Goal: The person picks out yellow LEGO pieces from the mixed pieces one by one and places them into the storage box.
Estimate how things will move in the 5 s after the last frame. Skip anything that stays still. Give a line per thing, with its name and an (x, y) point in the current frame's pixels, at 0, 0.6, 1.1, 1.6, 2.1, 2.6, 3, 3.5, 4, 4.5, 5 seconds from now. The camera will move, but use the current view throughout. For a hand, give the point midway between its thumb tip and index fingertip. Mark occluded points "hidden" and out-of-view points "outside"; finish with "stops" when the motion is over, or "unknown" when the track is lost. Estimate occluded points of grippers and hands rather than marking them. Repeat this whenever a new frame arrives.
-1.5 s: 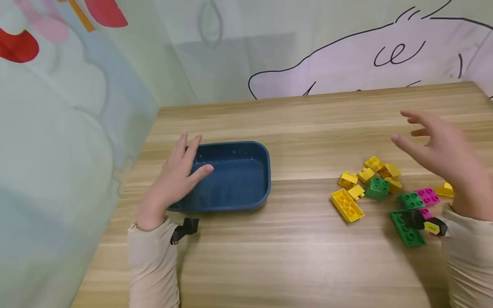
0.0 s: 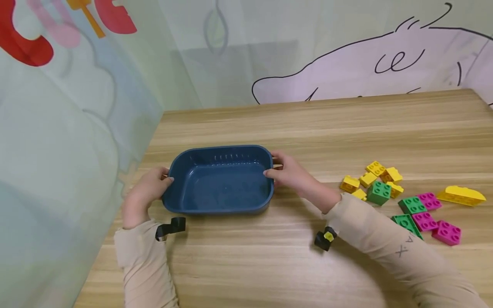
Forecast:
blue storage box: (219, 180) (224, 181) (236, 183) (254, 187) (267, 190) (273, 193) (275, 193) stops
left hand: (166, 177) (172, 180) (182, 184) (196, 185) (205, 190) (211, 192) stops
right hand: (255, 163) (261, 164) (273, 165) (291, 170) (305, 172) (312, 176) (312, 175) (315, 176) (314, 177) (322, 168) (354, 151)

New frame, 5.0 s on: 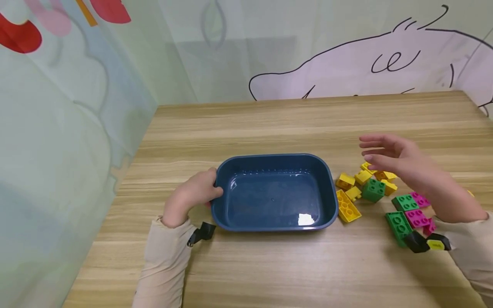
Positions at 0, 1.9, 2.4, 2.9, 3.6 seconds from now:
long curved yellow brick: hidden hidden hidden (440, 177) (404, 150)
left hand: (211, 188) (210, 178) stops

